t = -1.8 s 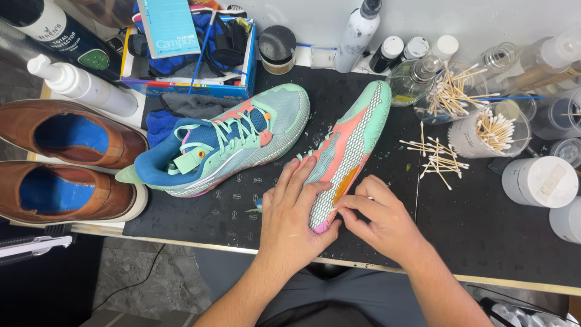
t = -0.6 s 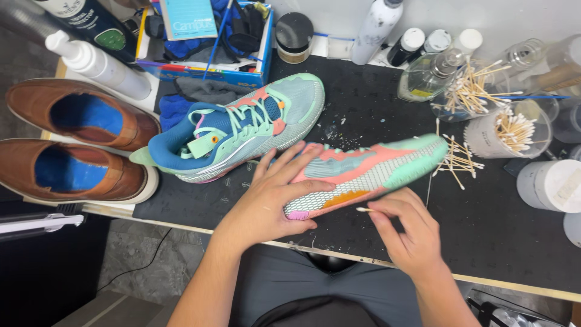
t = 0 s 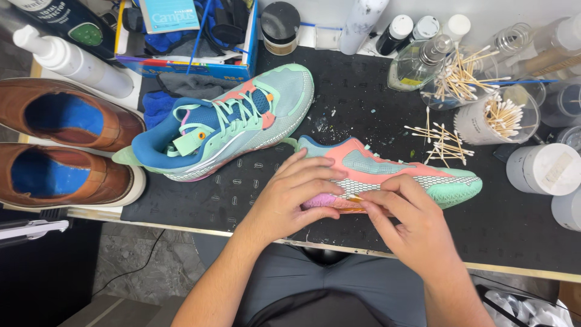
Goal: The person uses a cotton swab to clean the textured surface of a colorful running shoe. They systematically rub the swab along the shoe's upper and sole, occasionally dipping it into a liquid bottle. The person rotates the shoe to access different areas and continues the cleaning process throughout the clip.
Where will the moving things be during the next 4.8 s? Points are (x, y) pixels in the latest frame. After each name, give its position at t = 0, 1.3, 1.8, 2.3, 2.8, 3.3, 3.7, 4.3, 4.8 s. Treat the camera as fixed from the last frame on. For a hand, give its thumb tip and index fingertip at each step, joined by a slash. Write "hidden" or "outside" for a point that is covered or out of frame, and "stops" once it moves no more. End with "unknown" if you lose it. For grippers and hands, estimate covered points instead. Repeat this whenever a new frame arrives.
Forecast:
mint and coral running shoe: (381, 179) (397, 181) stops
left hand: (337, 221)/(337, 192) (345, 196)/(339, 175) (346, 196)/(340, 176) (346, 197)/(342, 175) stops

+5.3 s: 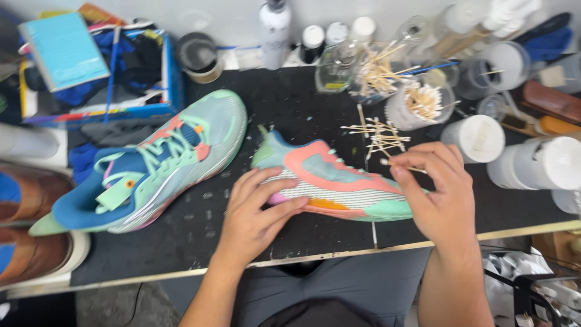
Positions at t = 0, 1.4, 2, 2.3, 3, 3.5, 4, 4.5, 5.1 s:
mint and coral running shoe: (334, 184) (335, 182) (335, 180) (334, 180) (325, 178) (326, 202) (331, 206) stops
wooden cotton swab: hidden (396, 80) (383, 53) (391, 82) (323, 209) (329, 176) (325, 189) (319, 193) (320, 194)
left hand: (300, 213)/(305, 198) (296, 209)/(274, 182) (297, 212)/(276, 183) (293, 211)/(272, 182) (290, 210)/(267, 180) (293, 200)/(290, 149) (306, 203)/(300, 150) (304, 207)/(299, 150) (302, 206)/(298, 151)
right hand: (399, 169)/(399, 160) (397, 90)/(401, 82) (383, 56)/(385, 48) (375, 81)/(385, 81) (320, 213)/(327, 210) (327, 183)/(330, 175) (318, 191)/(334, 189) (311, 196)/(323, 192) (317, 198)/(328, 193)

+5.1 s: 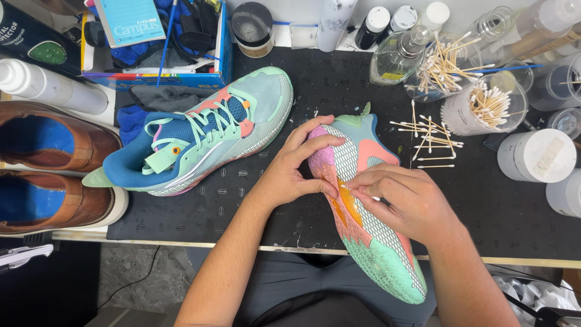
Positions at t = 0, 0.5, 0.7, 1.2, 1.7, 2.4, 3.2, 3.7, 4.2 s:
right hand: (356, 196)/(369, 192) (357, 196)/(369, 192) (359, 197)/(372, 192) (357, 197)/(368, 193) (355, 194)/(369, 194) (351, 195)/(371, 197) (355, 194)/(370, 195) (358, 185)/(375, 189) (362, 183)/(372, 185)

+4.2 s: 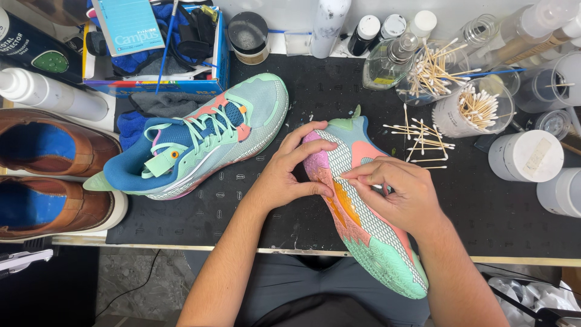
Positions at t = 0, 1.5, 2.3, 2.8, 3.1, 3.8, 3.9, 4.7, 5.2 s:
mint and coral running shoe: (365, 205) (366, 208) (325, 205) (323, 207) (320, 204) stops
wooden cotton swab: (358, 183) (360, 175) (443, 58) (432, 54) (416, 96) (351, 170) (350, 170) (349, 167) (354, 165)
left hand: (329, 200)/(332, 149) (332, 210)/(334, 149) (338, 178)/(351, 130) (339, 185)/(351, 132) (340, 182)/(353, 127) (336, 187)/(354, 128) stops
right hand: (355, 183)/(365, 185) (356, 178)/(365, 176) (439, 51)/(451, 58) (424, 49)/(434, 55) (411, 99)/(414, 90) (346, 171)/(347, 165) (344, 172)/(346, 165) (342, 171)/(346, 165) (347, 169)/(350, 163)

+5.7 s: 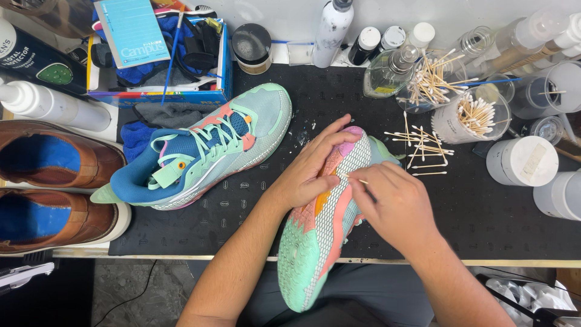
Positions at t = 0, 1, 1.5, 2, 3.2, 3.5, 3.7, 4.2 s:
mint and coral running shoe: (329, 215) (382, 170) (385, 170) (386, 169) (386, 171) (387, 171) (387, 171) (381, 177)
wooden cotton swab: (360, 180) (369, 183) (362, 183) (362, 180) (351, 187) (358, 184) (362, 179) (389, 168)
left hand: (334, 185)/(353, 137) (343, 198)/(341, 170) (346, 197)/(340, 169) (346, 199)/(341, 169) (346, 199)/(340, 169) (345, 199)/(341, 169) (348, 201)/(344, 167) (328, 181)/(323, 176)
right hand: (354, 185)/(356, 180) (367, 188)/(368, 178) (359, 185)/(364, 179) (358, 185)/(363, 177) (351, 185)/(356, 180) (356, 185)/(361, 180) (361, 184)/(363, 181) (390, 172)/(388, 166)

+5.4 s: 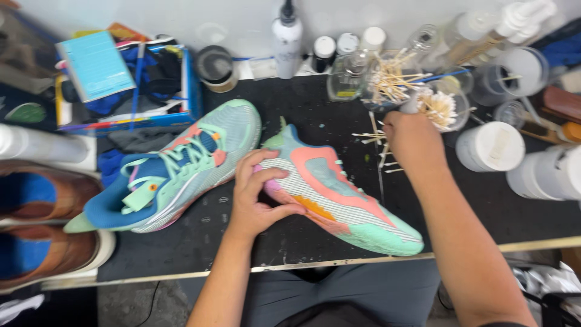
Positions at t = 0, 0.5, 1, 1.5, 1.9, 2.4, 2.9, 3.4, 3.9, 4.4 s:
mint and coral running shoe: (334, 195) (331, 192) (334, 190) (335, 189) (332, 168) (338, 172) stops
wooden cotton swab: hidden (389, 107) (368, 53) (366, 55) (328, 179) (315, 193) (305, 193) (304, 192) (305, 194) (309, 194)
right hand: (388, 128)/(389, 127) (379, 109)/(384, 106) (375, 63)/(370, 54) (375, 65)/(369, 54) (321, 185)/(323, 177) (312, 199)/(314, 193) (307, 199)/(310, 195) (307, 199)/(311, 193) (309, 197)/(311, 193) (312, 201)/(316, 195)

